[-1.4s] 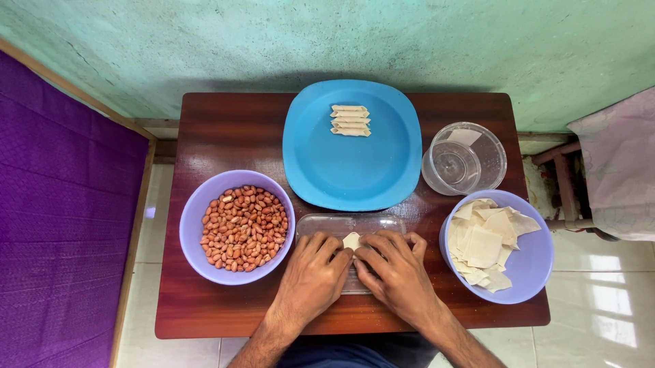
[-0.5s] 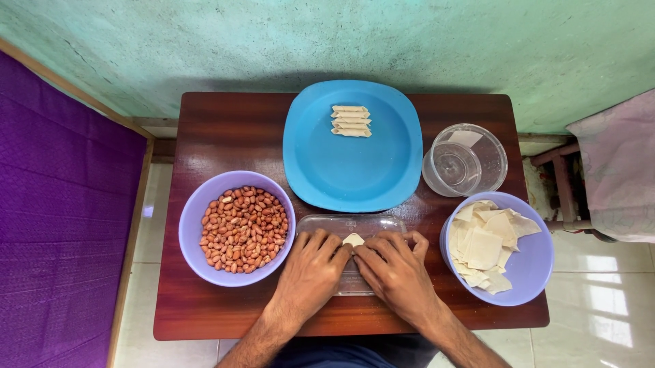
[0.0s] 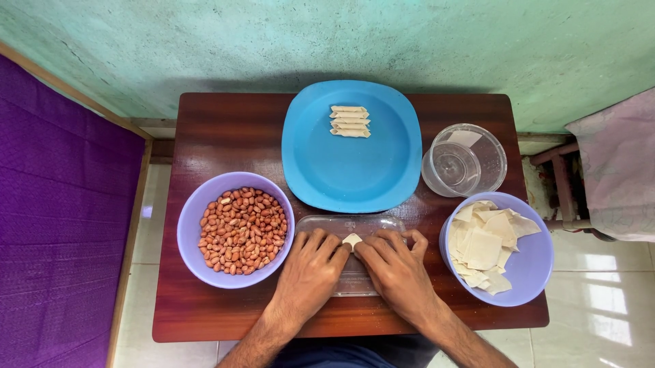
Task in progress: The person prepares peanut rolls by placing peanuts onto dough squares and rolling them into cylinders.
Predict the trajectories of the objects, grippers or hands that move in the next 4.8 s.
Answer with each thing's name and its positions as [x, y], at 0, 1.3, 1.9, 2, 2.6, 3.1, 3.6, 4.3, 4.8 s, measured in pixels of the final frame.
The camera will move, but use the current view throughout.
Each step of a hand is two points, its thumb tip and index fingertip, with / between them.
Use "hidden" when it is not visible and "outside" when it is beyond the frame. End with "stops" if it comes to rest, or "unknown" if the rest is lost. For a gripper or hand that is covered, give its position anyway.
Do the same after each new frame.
rolled dough wrapper: [352, 241] [351, 239] [353, 238] [352, 238] [361, 244] [359, 255] [351, 262] [354, 264] [350, 272]
left hand: [337, 251]/[342, 247] [333, 243]/[342, 237] [333, 243]/[346, 231] [333, 244]/[346, 231] [361, 255]/[361, 245] [357, 261]/[365, 251] [347, 266]/[357, 260] [349, 267]/[361, 260] [345, 275]/[357, 266]
right hand: [364, 251]/[358, 248] [360, 243]/[358, 239] [361, 243]/[359, 236] [359, 243]/[357, 235] [370, 247]/[374, 248] [368, 272]/[375, 261] [456, 182]/[460, 177] [458, 179]/[458, 186] [385, 304]/[390, 292]

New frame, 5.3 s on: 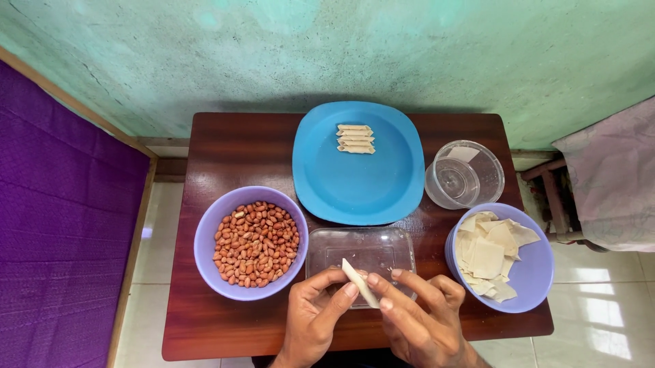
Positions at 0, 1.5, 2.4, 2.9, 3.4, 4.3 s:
rolled dough wrapper: [360, 283] [360, 279] [363, 275] [360, 271] [359, 275] [365, 298]
left hand: [356, 287]/[368, 279] [355, 280]/[367, 271] [358, 279]/[367, 264] [360, 280]/[368, 270] [366, 288]/[368, 272] [377, 307]/[371, 296]
right hand: [389, 310]/[387, 307] [380, 312]/[385, 309] [378, 298]/[399, 274] [368, 299]/[382, 289] [372, 293]/[385, 301] [379, 301]/[383, 303]

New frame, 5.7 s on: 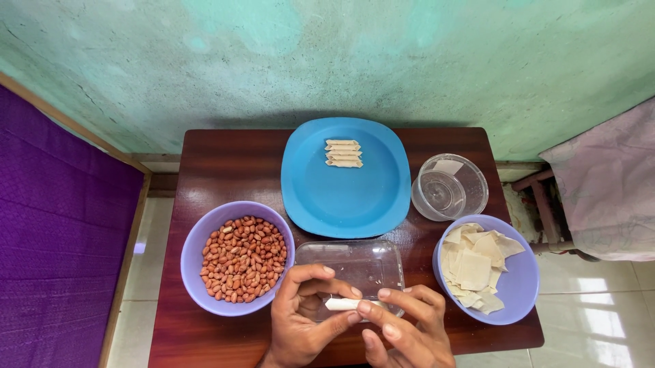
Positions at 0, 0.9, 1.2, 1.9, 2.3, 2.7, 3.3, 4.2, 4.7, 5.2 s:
rolled dough wrapper: [352, 305] [352, 302] [358, 300] [359, 298] [354, 298] [352, 290] [366, 291] [378, 312] [365, 311] [361, 310]
left hand: [359, 318]/[330, 277] [366, 309]/[335, 279] [367, 305]/[335, 280] [364, 306]/[333, 277] [359, 307]/[330, 274] [356, 299]/[328, 268] [368, 300]/[340, 264] [386, 321]/[353, 281] [375, 318]/[342, 283] [370, 316]/[340, 272]
right hand: [367, 329]/[385, 324] [373, 346]/[359, 304] [373, 346]/[359, 297] [396, 345]/[377, 301] [430, 221]/[449, 195] [434, 215]/[448, 209] [463, 207]/[452, 188] outside/[421, 331] outside/[409, 335] outside/[410, 330]

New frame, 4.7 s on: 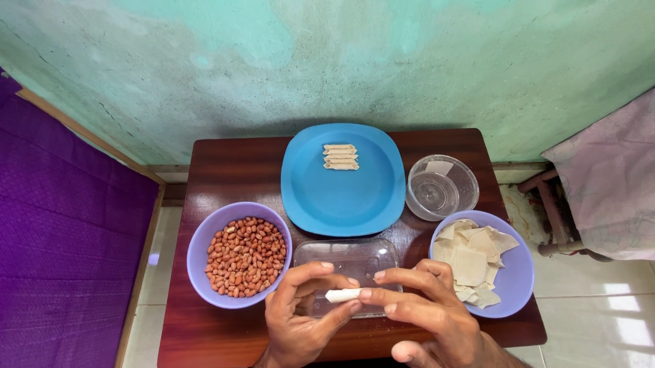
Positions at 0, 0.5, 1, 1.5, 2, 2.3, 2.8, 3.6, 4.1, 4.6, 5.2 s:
rolled dough wrapper: [350, 294] [346, 293] [337, 285] [340, 285] [337, 284] [338, 279] [341, 265] [353, 271] [345, 184] [343, 172] [340, 170]
left hand: [362, 303]/[329, 269] [358, 301]/[328, 260] [342, 295]/[324, 262] [339, 295]/[328, 282] [344, 302]/[309, 257] [339, 290]/[322, 269] [332, 280]/[325, 261] [332, 288]/[331, 273] [326, 190]/[326, 184] [326, 174]/[324, 174] [326, 171]/[323, 175]
right hand: [399, 354]/[390, 315] [398, 350]/[387, 308] [356, 299]/[361, 269] [345, 295]/[356, 264] [350, 292]/[364, 256] [350, 287]/[370, 245] [331, 287]/[325, 268] [365, 278]/[364, 266] [358, 191]/[356, 182] [356, 177]/[352, 170] [356, 175]/[354, 168]

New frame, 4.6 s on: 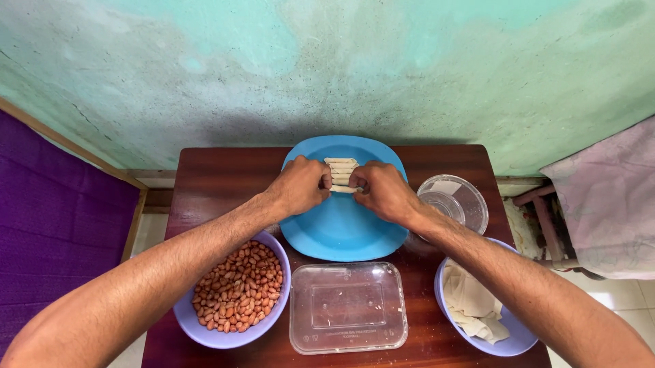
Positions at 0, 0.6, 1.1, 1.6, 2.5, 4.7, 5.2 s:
left hand: [326, 192]/[324, 192] [326, 188]/[324, 192] [327, 191]/[326, 192] [323, 192]/[324, 189] [315, 179]/[314, 181] unknown
right hand: [358, 196]/[354, 187] [357, 193]/[355, 185] [358, 193]/[356, 187] [361, 193]/[359, 187] [363, 186]/[364, 185] outside/[392, 282] outside/[387, 292]

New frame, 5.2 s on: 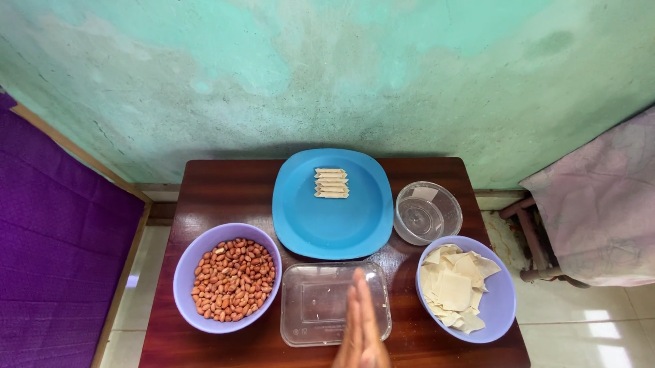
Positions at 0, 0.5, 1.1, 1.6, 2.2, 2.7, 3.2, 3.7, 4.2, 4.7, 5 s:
small stack of dough squares: [453, 290] [453, 290] [453, 290] [453, 290] [460, 286] [483, 283] [477, 291] [493, 294] [480, 291] [484, 291] [484, 302]
right hand: [366, 344]/[365, 276] [339, 333]/[326, 295] [417, 330]/[411, 317] [449, 308]/[439, 264] [467, 301]/[466, 288] [500, 282]/[487, 261] [493, 293]/[487, 254] [510, 299]/[507, 253] [488, 285]/[487, 250] [497, 283]/[493, 266] [471, 291]/[480, 261]

